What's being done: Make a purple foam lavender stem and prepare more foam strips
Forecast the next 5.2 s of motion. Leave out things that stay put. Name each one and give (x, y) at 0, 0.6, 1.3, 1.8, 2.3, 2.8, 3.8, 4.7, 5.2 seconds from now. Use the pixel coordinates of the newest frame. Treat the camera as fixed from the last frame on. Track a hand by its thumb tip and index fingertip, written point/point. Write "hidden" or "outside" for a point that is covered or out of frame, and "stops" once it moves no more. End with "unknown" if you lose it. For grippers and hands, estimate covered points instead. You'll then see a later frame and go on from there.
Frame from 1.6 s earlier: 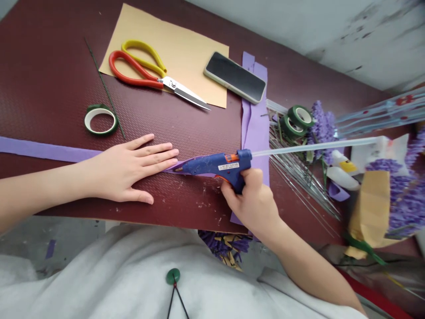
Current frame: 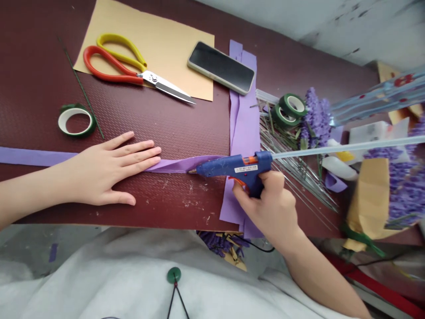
blue hot glue gun: (244, 167) (249, 167) (265, 168) (268, 168) (284, 177) (264, 166) (270, 154) stops
right hand: (234, 183)/(250, 181) (239, 185)/(256, 185) (251, 184)/(271, 184) (245, 185)/(273, 184) (256, 192)/(287, 194) (241, 181)/(268, 180) (222, 176)/(211, 154) (213, 172)/(200, 170) (212, 178)/(198, 172)

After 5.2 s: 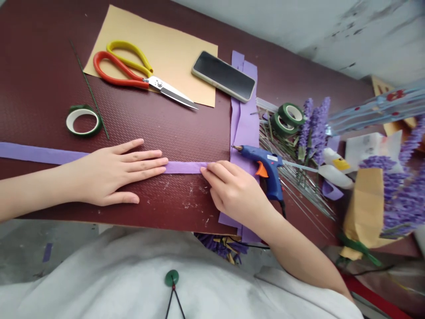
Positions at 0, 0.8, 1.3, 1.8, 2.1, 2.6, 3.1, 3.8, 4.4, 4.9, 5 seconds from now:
blue hot glue gun: (267, 160) (267, 160) (267, 160) (271, 160) (286, 168) (264, 166) (269, 167) (283, 171) (310, 163) (269, 159) (267, 160)
long folded purple foam strip: (70, 158) (75, 158) (82, 156) (86, 158) (87, 156) (89, 157) (90, 157) (91, 157) (80, 156) (66, 158) (59, 159)
left hand: (140, 198)/(167, 170) (165, 212)/(198, 175) (174, 207)/(195, 177) (184, 200)/(208, 167) stops
right hand: (212, 181)/(199, 174) (205, 190)/(193, 170) (259, 178)/(278, 189) (255, 170)/(271, 173) (270, 184)/(289, 172) (254, 182)/(262, 174) (263, 184)/(272, 169) (276, 189)/(290, 173) (290, 180)/(314, 170) (266, 169)/(278, 179) (276, 168)/(280, 167)

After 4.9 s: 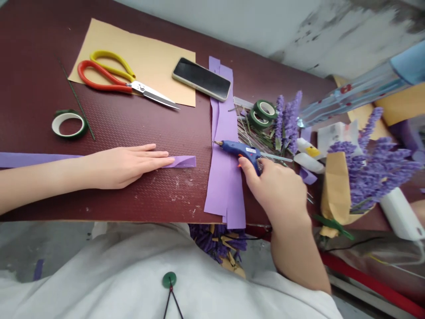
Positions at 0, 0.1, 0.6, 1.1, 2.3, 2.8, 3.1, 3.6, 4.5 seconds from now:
blue hot glue gun: (247, 152) (244, 153) (244, 153) (244, 153) (244, 153) (244, 153) (246, 156) (257, 148) (255, 143)
long folded purple foam strip: (52, 159) (45, 160) (43, 158) (60, 154) (58, 156) (51, 155) (47, 155) (42, 158) (42, 159)
left hand: (142, 165)/(174, 161) (133, 166)/(166, 161) (146, 176)/(164, 171) (149, 190)/(173, 165) (151, 197)/(177, 167) (154, 195)/(179, 168) (157, 195)/(184, 171) (159, 198)/(184, 170) (160, 192)/(181, 165)
right hand: (245, 161)/(257, 170) (250, 158)/(256, 158) (185, 163)/(180, 161) (190, 165)/(186, 167) (195, 176)/(181, 167) (244, 170)/(245, 149) (243, 181)/(253, 170) (263, 167)/(281, 153) (247, 166)/(257, 163)

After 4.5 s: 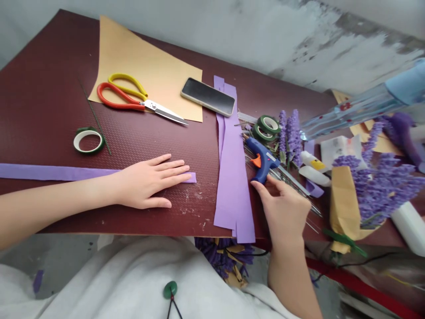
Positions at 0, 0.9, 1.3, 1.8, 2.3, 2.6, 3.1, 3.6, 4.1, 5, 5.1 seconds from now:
long folded purple foam strip: (69, 174) (67, 164) (60, 161) (124, 154) (125, 166) (125, 154) (125, 153) (126, 155) (123, 153) (135, 151) (135, 150)
scissors with red and yellow handles: (145, 104) (145, 104) (145, 104) (145, 104) (145, 104) (145, 104) (145, 104) (145, 104) (145, 104) (161, 145) (161, 147)
left hand: (173, 205)/(192, 177) (167, 183)/(184, 178) (154, 167)/(167, 166) (137, 137)/(147, 136) (166, 193)/(171, 191) (161, 166)/(165, 176) (160, 165)/(164, 181) (160, 167)/(163, 182) (155, 158)/(161, 174) (162, 164)/(164, 177) (160, 163)/(163, 177)
right hand: (255, 179)/(265, 175) (185, 184)/(187, 181) (177, 196)/(172, 191) (186, 256)/(186, 249) (159, 167)/(172, 172) (210, 57)/(207, 82) (207, 66)/(206, 91) (202, 73)/(204, 89) (190, 77)/(189, 74) (168, 169)/(175, 173) (170, 169)/(176, 175)

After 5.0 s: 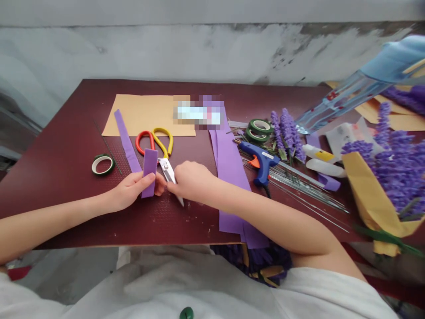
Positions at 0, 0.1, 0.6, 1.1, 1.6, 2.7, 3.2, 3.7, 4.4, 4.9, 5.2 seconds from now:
long folded purple foam strip: (136, 168) (136, 167) (134, 166) (124, 162) (123, 166) (136, 158) (138, 160) (135, 148) (139, 161) stops
scissors with red and yellow handles: (163, 161) (163, 162) (166, 163) (170, 165) (190, 172) (197, 165) (196, 168) (194, 174) (192, 176) stops
left hand: (158, 175)/(164, 187) (156, 175)/(162, 188) (151, 177)/(159, 189) (126, 178)/(142, 181) (111, 160)/(112, 154) (161, 164)/(159, 169) (163, 173)/(166, 175) (160, 178)/(159, 175) (167, 182)/(159, 197) (164, 189)/(171, 194) (163, 190)/(172, 194)
right hand: (168, 181)/(177, 185) (169, 180)/(178, 186) (180, 159)/(169, 158) (195, 156)/(176, 151) (202, 176)/(204, 165) (208, 177)/(204, 157) (206, 181)/(203, 161) (207, 183)/(199, 163) stops

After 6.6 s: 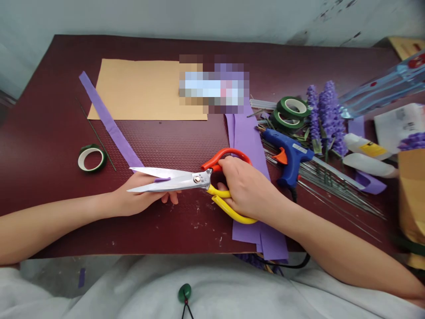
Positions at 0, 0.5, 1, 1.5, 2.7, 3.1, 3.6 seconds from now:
left hand: (172, 189)/(177, 201) (173, 187)/(178, 199) (170, 185)/(171, 200) (165, 183)/(168, 195) (166, 180)/(169, 196) (161, 182)/(164, 189) (173, 184)/(174, 196)
right hand: (220, 183)/(216, 177) (221, 181)/(221, 179) (213, 188)/(215, 170) (218, 185)/(218, 175) (212, 187)/(218, 172) (217, 184)/(221, 176) (218, 185)/(220, 174)

